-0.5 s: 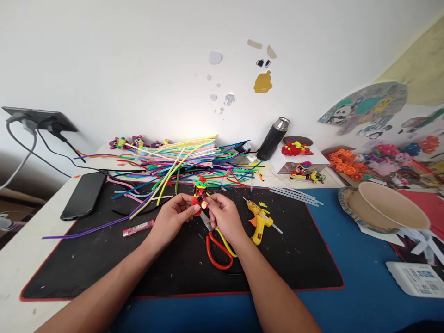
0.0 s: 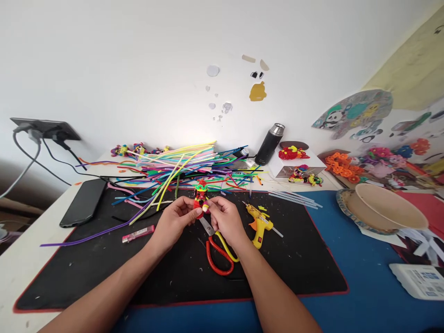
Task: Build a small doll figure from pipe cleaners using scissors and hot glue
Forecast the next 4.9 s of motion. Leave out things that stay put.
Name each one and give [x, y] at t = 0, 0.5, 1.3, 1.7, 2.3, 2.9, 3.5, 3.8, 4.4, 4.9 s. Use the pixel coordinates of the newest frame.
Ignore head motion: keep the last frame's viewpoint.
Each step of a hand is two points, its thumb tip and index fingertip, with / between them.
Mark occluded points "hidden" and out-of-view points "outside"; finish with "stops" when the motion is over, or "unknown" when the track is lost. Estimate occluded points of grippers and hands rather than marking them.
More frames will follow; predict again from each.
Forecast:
red pipe cleaner doll with green and yellow headband: [201, 197] [209, 193] stops
left hand: [206, 210]/[197, 208] [216, 205]/[205, 201] [214, 207]/[205, 203] [215, 207]/[204, 203] [215, 205]/[206, 201] stops
right hand: [206, 200]/[206, 208] [214, 196]/[214, 201] [214, 196]/[214, 202] [214, 196]/[214, 201] [215, 196]/[217, 200] [216, 196]/[216, 200] [217, 194]/[217, 198] [216, 195]/[219, 202] [216, 196]/[219, 200] [216, 195]/[219, 198]

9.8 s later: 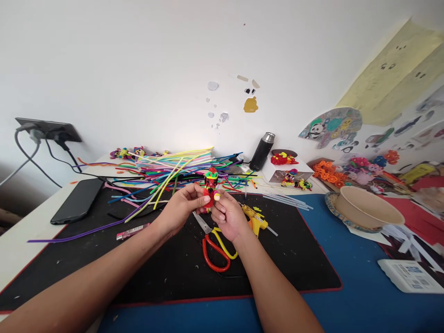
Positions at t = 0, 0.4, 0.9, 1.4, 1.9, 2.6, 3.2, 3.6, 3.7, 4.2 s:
red pipe cleaner doll with green and yellow headband: [210, 188] [210, 187] [206, 183] stops
left hand: [215, 199]/[206, 197] [215, 199]/[206, 197] [210, 193]/[202, 191] stops
right hand: [213, 195]/[217, 196] [214, 195]/[218, 197] [217, 189]/[220, 195] [211, 191]/[210, 187] [209, 192]/[208, 190] stops

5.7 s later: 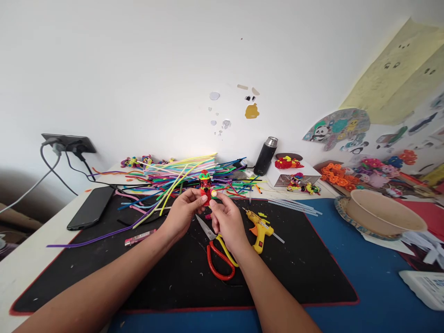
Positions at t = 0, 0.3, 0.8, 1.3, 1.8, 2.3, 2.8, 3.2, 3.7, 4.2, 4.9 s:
red pipe cleaner doll with green and yellow headband: [205, 188] [206, 189] [207, 190] [207, 189] [206, 189] [206, 188] [206, 188] [206, 188] [206, 188] [205, 187] [184, 169]
left hand: [210, 197]/[204, 196] [211, 197]/[204, 197] [213, 199]/[205, 198] [213, 199]/[206, 198] [212, 198]/[205, 197] [211, 197]/[204, 197] [211, 198]/[205, 197] [211, 197]/[204, 197] [211, 197]/[204, 197] [210, 197]/[204, 196] [190, 178]/[185, 179]
right hand: [210, 199]/[209, 194] [211, 198]/[209, 194] [213, 197]/[210, 198] [213, 197]/[210, 199] [211, 198]/[210, 196] [213, 197]/[211, 193] [211, 199]/[210, 193] [210, 200]/[209, 194] [209, 200]/[208, 194] [208, 200]/[208, 192] [213, 201]/[216, 208]

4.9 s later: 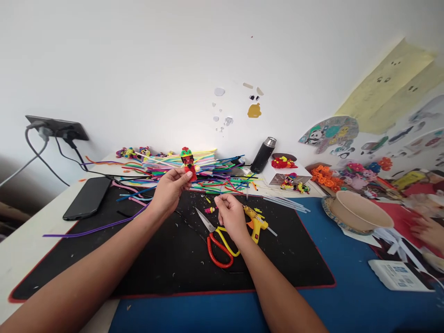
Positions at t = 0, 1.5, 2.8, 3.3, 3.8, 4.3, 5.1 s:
red pipe cleaner doll with green and yellow headband: [189, 165] [201, 192] [212, 201] stops
small pink and yellow pipe cleaner piece: [210, 210] [209, 211] [211, 215] [220, 212] [218, 215] [215, 202] [218, 204]
left hand: [195, 173]/[188, 174] [205, 198]/[199, 191] [213, 208]/[210, 208] [218, 221]/[218, 217] [220, 218]/[219, 217] [220, 204]/[214, 203] [221, 208]/[217, 205]
right hand: [215, 196]/[216, 203] [210, 213]/[209, 213] [211, 218]/[212, 219] [216, 214]/[218, 216] [220, 212]/[219, 219] [259, 222]/[256, 230] [254, 230]/[257, 229]

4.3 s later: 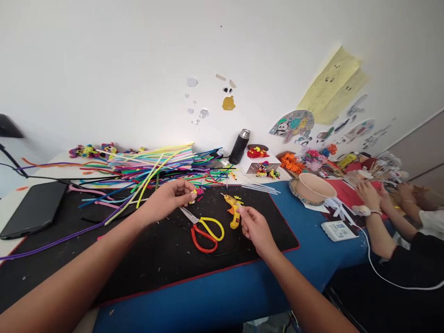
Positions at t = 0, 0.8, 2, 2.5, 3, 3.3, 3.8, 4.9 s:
small pink and yellow pipe cleaner piece: [197, 193] [200, 194] [215, 205] [217, 216] [193, 184] [172, 169] [184, 174] [185, 177]
yellow hot glue gun: [235, 207] [235, 207] [220, 192] [214, 191] [213, 184] [207, 183] [213, 187] [211, 189]
left hand: [202, 194]/[196, 195] [203, 198]/[199, 197] [217, 209]/[215, 207] [221, 218]/[217, 221] [196, 185]/[192, 188] [178, 167]/[171, 171] [190, 176]/[181, 178] [191, 178]/[182, 179]
right hand: [239, 207]/[237, 214] [235, 216]/[238, 214] [216, 200]/[218, 204] [211, 199]/[208, 198] [207, 183]/[202, 188] [205, 180]/[195, 186] [209, 184]/[199, 198] [206, 187]/[199, 204]

